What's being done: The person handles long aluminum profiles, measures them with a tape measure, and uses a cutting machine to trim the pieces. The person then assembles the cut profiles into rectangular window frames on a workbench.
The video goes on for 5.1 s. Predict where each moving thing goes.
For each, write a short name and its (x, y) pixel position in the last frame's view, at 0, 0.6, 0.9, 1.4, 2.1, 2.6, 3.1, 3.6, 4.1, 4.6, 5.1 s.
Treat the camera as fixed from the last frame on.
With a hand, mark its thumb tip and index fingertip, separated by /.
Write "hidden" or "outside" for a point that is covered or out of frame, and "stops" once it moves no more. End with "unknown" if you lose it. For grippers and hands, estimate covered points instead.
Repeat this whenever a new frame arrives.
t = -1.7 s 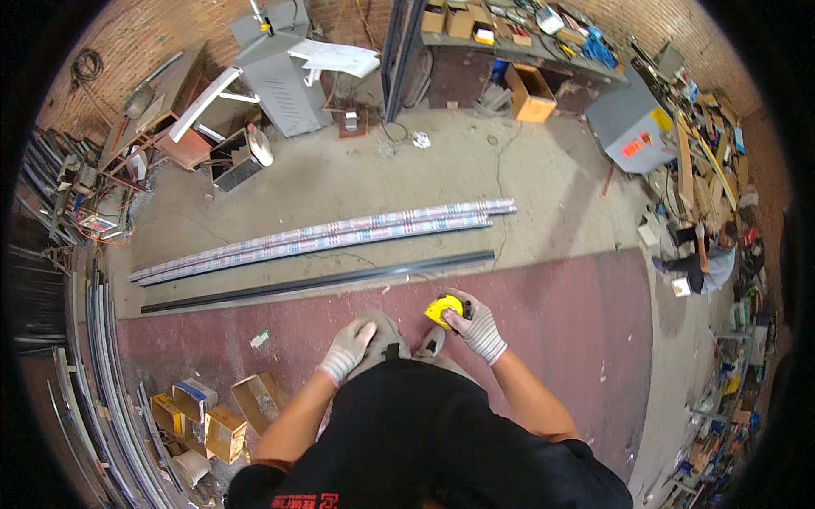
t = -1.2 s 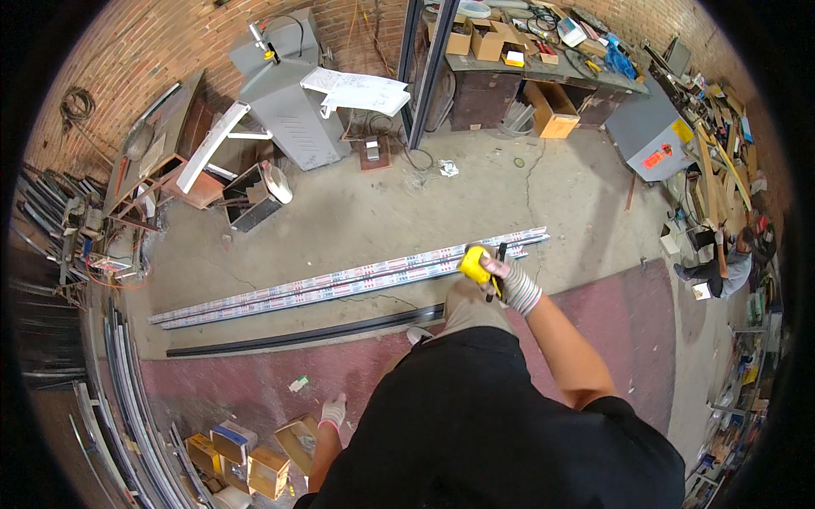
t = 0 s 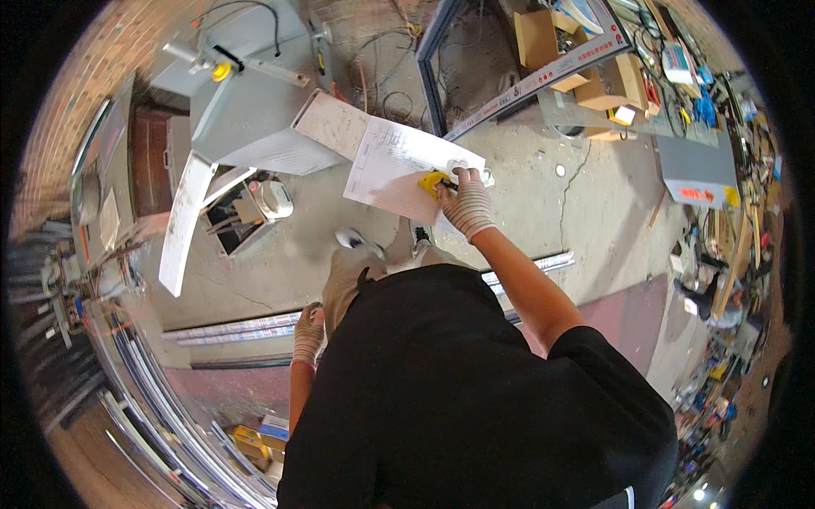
yellow tape measure: (433, 183) (451, 189) (451, 189) (451, 189) hidden hidden hidden hidden hidden hidden hidden
black marker pen: (448, 186) (401, 162) (401, 162) (401, 162) hidden hidden hidden hidden hidden hidden hidden
left hand: (321, 308)/(317, 304) (274, 165)/(278, 162) (310, 163)/(315, 168) (344, 290)/(341, 280) (407, 402)/(416, 384) (430, 403)/(436, 390) (382, 423)/(392, 414) (400, 407)/(401, 396) (390, 430)/(392, 423) (409, 451)/(412, 441) (410, 409)/(410, 402)
right hand: (442, 188)/(454, 170) (400, 223)/(401, 201) (376, 292)/(385, 283) (296, 369)/(297, 365) (280, 391)/(280, 386) (271, 385)/(273, 377) (231, 373)/(231, 366) (238, 388)/(240, 382) (218, 368)/(219, 359) (265, 467)/(262, 459) (308, 452)/(301, 447)

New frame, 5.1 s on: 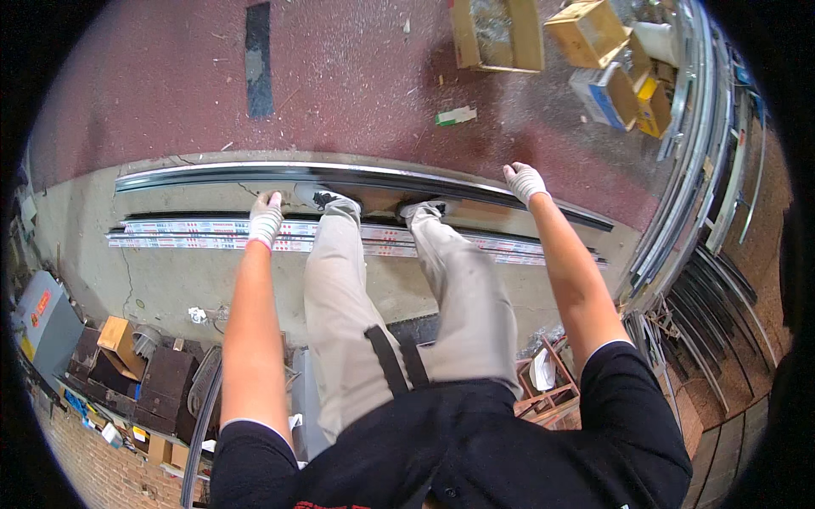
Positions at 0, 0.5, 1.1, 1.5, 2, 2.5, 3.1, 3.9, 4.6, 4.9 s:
long dark aluminum profile with printed film: (369, 177) (394, 184) (399, 184) (409, 204) (422, 191) (436, 104) (373, 27) outside outside outside
left hand: (278, 193)/(279, 193) (298, 165)/(294, 180) (278, 166)/(277, 174) (226, 195)/(238, 191) (213, 178)/(230, 158) (202, 98)/(220, 69) (311, 14)/(319, 5) outside outside outside
right hand: (500, 172)/(506, 176) (478, 191)/(477, 212) (486, 188)/(480, 198) (542, 216)/(529, 210) (594, 237)/(580, 214) (585, 174)/(579, 148) (488, 69)/(487, 54) (457, 5)/outside outside outside

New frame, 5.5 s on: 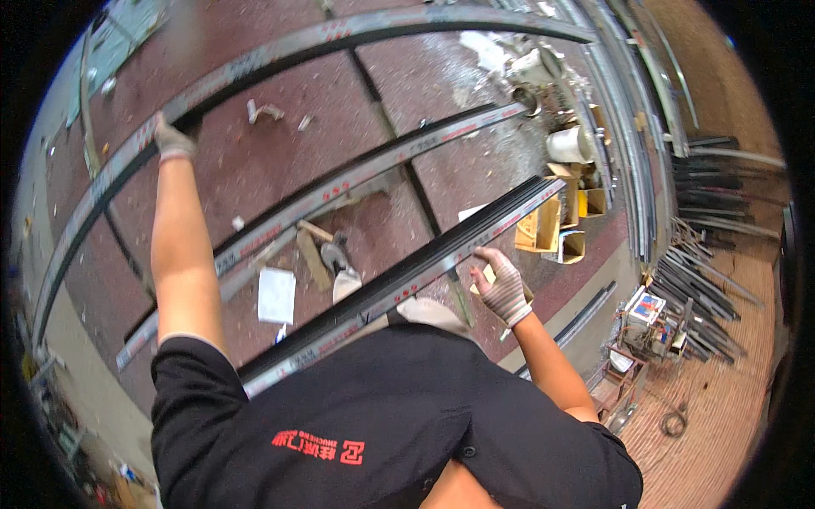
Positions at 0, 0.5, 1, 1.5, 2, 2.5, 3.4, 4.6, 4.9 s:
long dark aluminum profile with printed film: (210, 89) (83, 186) stops
shorter dark aluminum profile with check mark: (401, 285) (370, 308) (319, 312) (270, 413) (297, 383) (291, 405) (143, 445) (53, 326) (54, 294)
left hand: (160, 110)/(178, 98) (189, 357)/(172, 348) (413, 433)/(413, 429) (413, 449)/(415, 440) (440, 493)/(442, 485) (380, 506)/(385, 499) (197, 508)/(203, 508) (57, 373)/(59, 375) (44, 336)/(45, 337)
right hand: (473, 270)/(479, 254) (399, 301)/(386, 274) (344, 285)/(338, 264) (258, 406)/(268, 374) (287, 385)/(282, 359) (290, 396)/(290, 376) (151, 437)/(157, 430) (63, 343)/(67, 337) (62, 313)/(65, 309)

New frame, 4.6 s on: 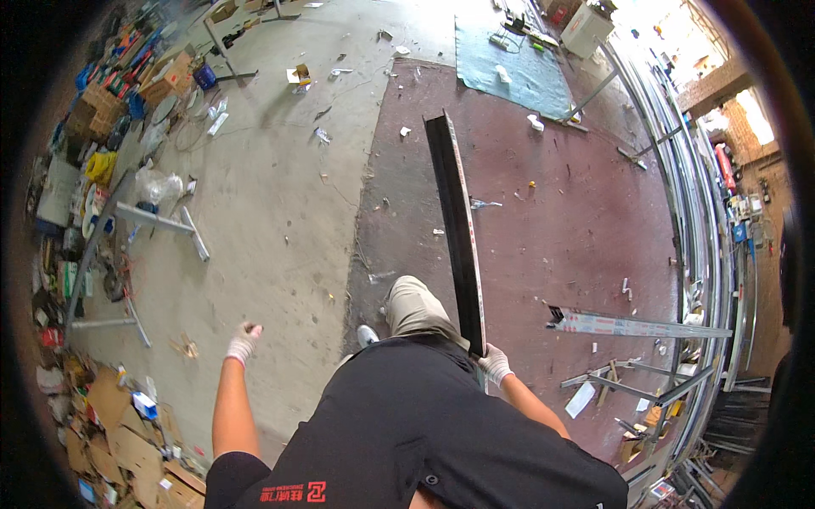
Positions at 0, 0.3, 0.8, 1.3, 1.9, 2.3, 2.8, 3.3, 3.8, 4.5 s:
shorter dark aluminum profile with check mark: (474, 324) (456, 262) (467, 142) (450, 87) (462, 29) (454, 11) (471, 0) outside outside outside
left hand: (260, 327)/(256, 327) (266, 236)/(262, 236) (300, 179)/(296, 187) (306, 33)/(304, 38) (347, 40)/(347, 44) outside outside outside outside outside
right hand: (470, 357)/(476, 351) (456, 297)/(460, 295) (458, 148)/(463, 150) (438, 90)/(444, 93) (454, 27)/(461, 33) (446, 9)/(452, 15) outside/(471, 3) outside outside outside

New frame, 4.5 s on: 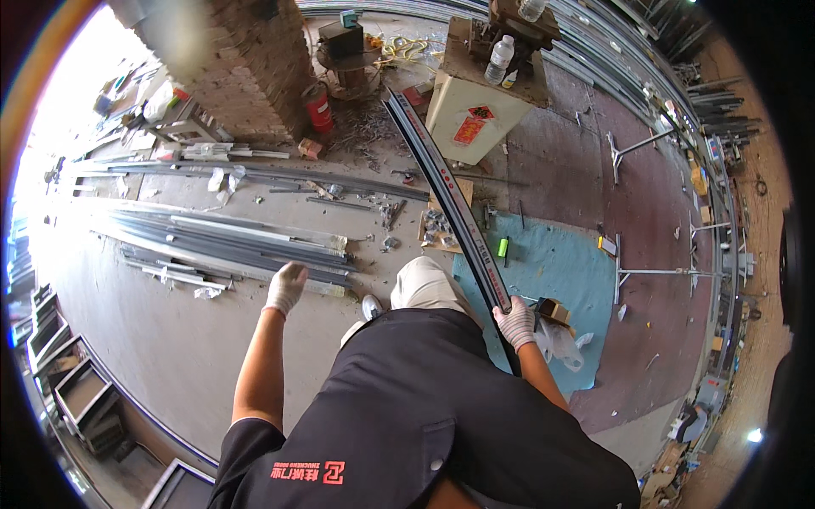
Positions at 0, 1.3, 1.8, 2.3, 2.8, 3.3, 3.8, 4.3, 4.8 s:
shorter dark aluminum profile with check mark: (490, 282) (412, 63) (404, 59) (420, 51) (431, 45) (449, 35) (464, 47) stops
small clear plastic bottle: (509, 80) (509, 80) (494, 75) (541, 84) (538, 71) hidden hidden hidden hidden
left hand: (306, 272)/(305, 270) (394, 44)/(405, 42) (388, 37)/(400, 32) (406, 25)/(419, 18) (417, 19)/(430, 14) (443, 13)/(457, 11) (460, 19)/(473, 15) stops
right hand: (496, 308)/(510, 304) (462, 43)/(484, 54) (505, 61)/(521, 72) (548, 74)/(562, 86) (532, 77)/(544, 95) (436, 68)/(452, 74) (453, 76)/(468, 86) stops

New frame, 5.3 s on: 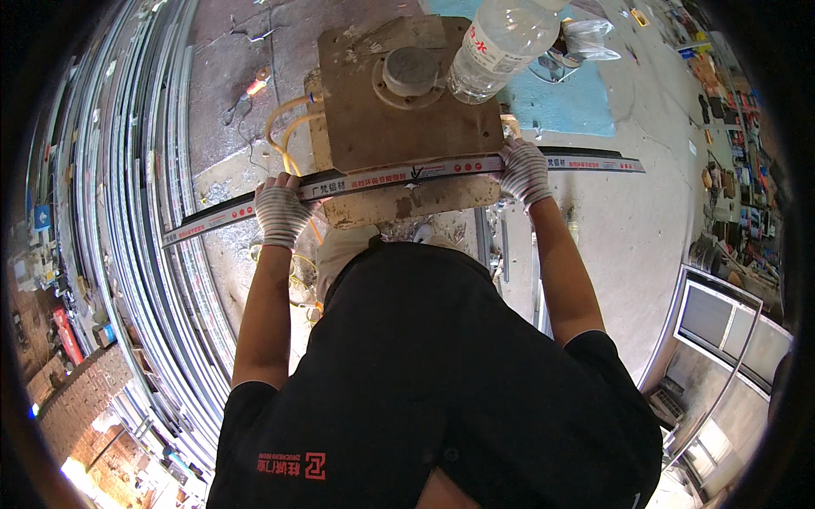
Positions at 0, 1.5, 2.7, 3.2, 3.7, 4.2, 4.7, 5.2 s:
shorter dark aluminum profile with check mark: (411, 172) (413, 173) (413, 167) (413, 167) (418, 166) (418, 164) (416, 171) (421, 235)
left hand: (321, 203)/(299, 184) (319, 202)/(297, 186) (319, 195)/(297, 180) (323, 197)/(298, 179) (331, 196)/(299, 181) (328, 194)/(301, 180) (328, 201)/(298, 189) (309, 257)/(289, 233)
right hand: (487, 175)/(497, 151) (485, 174)/(497, 154) (487, 173)/(497, 144) (487, 171)/(496, 140) (493, 169)/(504, 139) (491, 169)/(501, 138) (490, 173)/(504, 147) (505, 239)/(511, 224)

